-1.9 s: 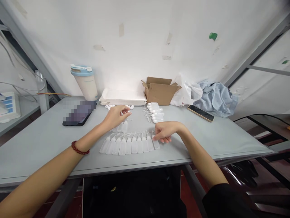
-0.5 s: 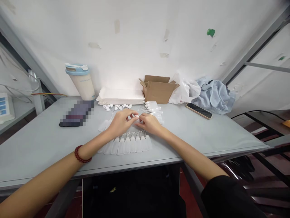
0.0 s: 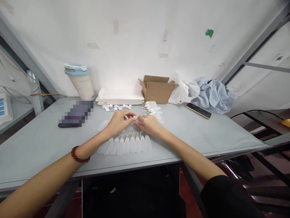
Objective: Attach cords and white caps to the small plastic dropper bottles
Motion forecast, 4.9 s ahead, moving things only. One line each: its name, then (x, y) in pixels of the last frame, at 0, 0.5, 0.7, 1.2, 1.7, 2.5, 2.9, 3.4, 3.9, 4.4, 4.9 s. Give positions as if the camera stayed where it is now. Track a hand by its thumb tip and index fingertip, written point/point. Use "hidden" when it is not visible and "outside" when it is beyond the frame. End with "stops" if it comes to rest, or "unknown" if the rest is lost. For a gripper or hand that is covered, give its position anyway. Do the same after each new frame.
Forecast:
small translucent dropper bottle: (138, 121) (138, 119) (138, 118) (137, 119) (137, 120) (139, 119) (139, 119) (138, 118) (140, 119) (144, 111) (155, 111)
small white cap: (135, 117) (134, 115) (135, 114) (134, 115) (133, 118) (135, 118) (135, 118) (134, 116) (135, 118) (139, 110) (151, 111)
left hand: (137, 117)/(137, 118) (135, 115)/(135, 112) (135, 114)/(135, 112) (136, 115)/(135, 112) (136, 116)/(133, 123) (137, 116)/(134, 125) (138, 119)/(137, 121) (135, 115)/(131, 124) (137, 119)/(134, 125) (134, 114)/(131, 119) (117, 108)/(119, 109)
right hand: (135, 123)/(139, 122) (134, 120)/(139, 126) (134, 119)/(138, 125) (135, 119)/(138, 127) (134, 120)/(140, 127) (137, 114)/(143, 125) (138, 112)/(144, 123) (137, 116)/(137, 118) (139, 113)/(145, 122) (144, 107)/(149, 116) (157, 111)/(156, 110)

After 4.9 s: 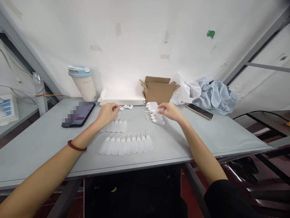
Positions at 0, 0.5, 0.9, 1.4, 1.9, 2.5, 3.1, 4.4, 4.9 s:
small translucent dropper bottle: (150, 144) (150, 144) (150, 144) (152, 143) (151, 129) (142, 119) stops
small white cap: hidden hidden hidden hidden (123, 108) (137, 117) (135, 115) (136, 117) (137, 117)
left hand: (118, 108)/(120, 110) (120, 110)/(125, 110) (119, 111)/(124, 111) (119, 112)/(123, 111) (125, 109)/(124, 109) (140, 120)/(138, 118) (137, 117)/(138, 114) (140, 113)/(134, 125) (140, 119)/(140, 119)
right hand: (158, 111)/(158, 110) (159, 113)/(161, 112) (152, 131)/(161, 134) (149, 142)/(159, 144) (148, 130)/(155, 132) (139, 122)/(143, 121) (139, 120)/(141, 117) stops

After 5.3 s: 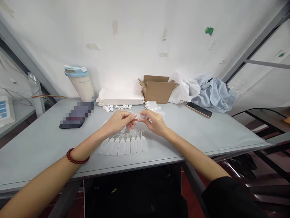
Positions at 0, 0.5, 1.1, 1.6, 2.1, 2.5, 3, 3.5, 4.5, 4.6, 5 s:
small translucent dropper bottle: (141, 117) (141, 117) (141, 118) (141, 117) (141, 119) (144, 122) (143, 120) (141, 120) (157, 111) stops
small white cap: (136, 117) (136, 117) (137, 117) (136, 116) (137, 119) (140, 122) (138, 120) (137, 120) (152, 110) stops
left hand: (139, 115)/(135, 125) (140, 116)/(138, 122) (139, 118)/(134, 127) (138, 116)/(136, 123) (140, 118)/(134, 128) (140, 124)/(136, 129) (141, 123)/(135, 129) (140, 118)/(132, 129) (106, 107)/(109, 107) unknown
right hand: (139, 119)/(139, 116) (140, 119)/(139, 116) (140, 119)/(138, 117) (139, 118)/(139, 117) (139, 118)/(141, 123) (139, 115)/(149, 124) (140, 114)/(147, 124) (140, 114)/(147, 123) (157, 108)/(157, 108) (157, 109)/(157, 108) (155, 111)/(156, 113)

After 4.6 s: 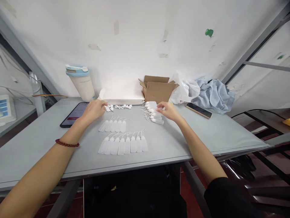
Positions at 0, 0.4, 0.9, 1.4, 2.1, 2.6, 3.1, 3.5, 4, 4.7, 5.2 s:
small translucent dropper bottle: (144, 144) (144, 144) (144, 144) (148, 141) (141, 128) (141, 124) (140, 120) stops
small white cap: hidden hidden hidden (116, 109) (136, 117) (138, 119) (136, 117) stops
right hand: (157, 109)/(157, 109) (155, 111)/(156, 113) (144, 144)/(154, 146) (144, 141)/(155, 143) (137, 128)/(143, 133) (137, 124)/(142, 129) (139, 123)/(139, 120) (140, 120)/(141, 123) (140, 117)/(142, 123) (141, 116)/(144, 123) (141, 113)/(149, 121)

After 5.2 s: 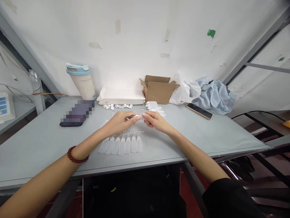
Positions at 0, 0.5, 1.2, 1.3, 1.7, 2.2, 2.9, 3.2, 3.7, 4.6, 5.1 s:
small translucent dropper bottle: (142, 117) (142, 118) (142, 114) (142, 114) (142, 116) (142, 118) (142, 117) (143, 118) (155, 109) (156, 110) hidden
small white cap: (137, 117) (138, 118) (138, 114) (137, 114) (137, 116) (137, 117) (137, 117) (139, 118) (150, 108) (151, 109) hidden
left hand: (140, 117)/(139, 122) (140, 118)/(137, 126) (135, 109)/(132, 118) (138, 111)/(132, 122) (139, 113)/(137, 123) (139, 119)/(133, 127) (140, 116)/(132, 126) (139, 119)/(136, 125) (125, 107)/(127, 107) (111, 110)/(115, 110) (110, 111)/(113, 111)
right hand: (142, 113)/(149, 121) (142, 114)/(150, 121) (142, 116)/(142, 113) (143, 116)/(142, 113) (142, 118)/(141, 115) (142, 118)/(144, 118) (141, 118)/(139, 116) (142, 117)/(144, 122) (152, 104)/(150, 107) (159, 107)/(156, 106) (144, 127)/(153, 133)

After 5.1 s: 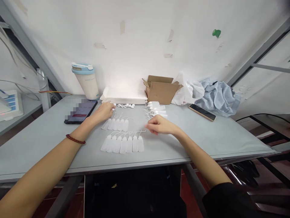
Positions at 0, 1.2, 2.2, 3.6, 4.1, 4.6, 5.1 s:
small translucent dropper bottle: (141, 144) (143, 123) (141, 123) (142, 123) (142, 122) (143, 120) (145, 119)
left hand: (113, 110)/(115, 110) (143, 117)/(140, 118) (141, 120)/(142, 119) (143, 119)/(139, 120) (144, 120)/(137, 124) (141, 114)/(139, 108) (142, 118)/(135, 126)
right hand: (145, 126)/(154, 133) (140, 127)/(147, 130) (139, 124)/(145, 132) (139, 125)/(142, 131) (138, 125)/(143, 131) (139, 123)/(145, 123) (142, 120)/(148, 121)

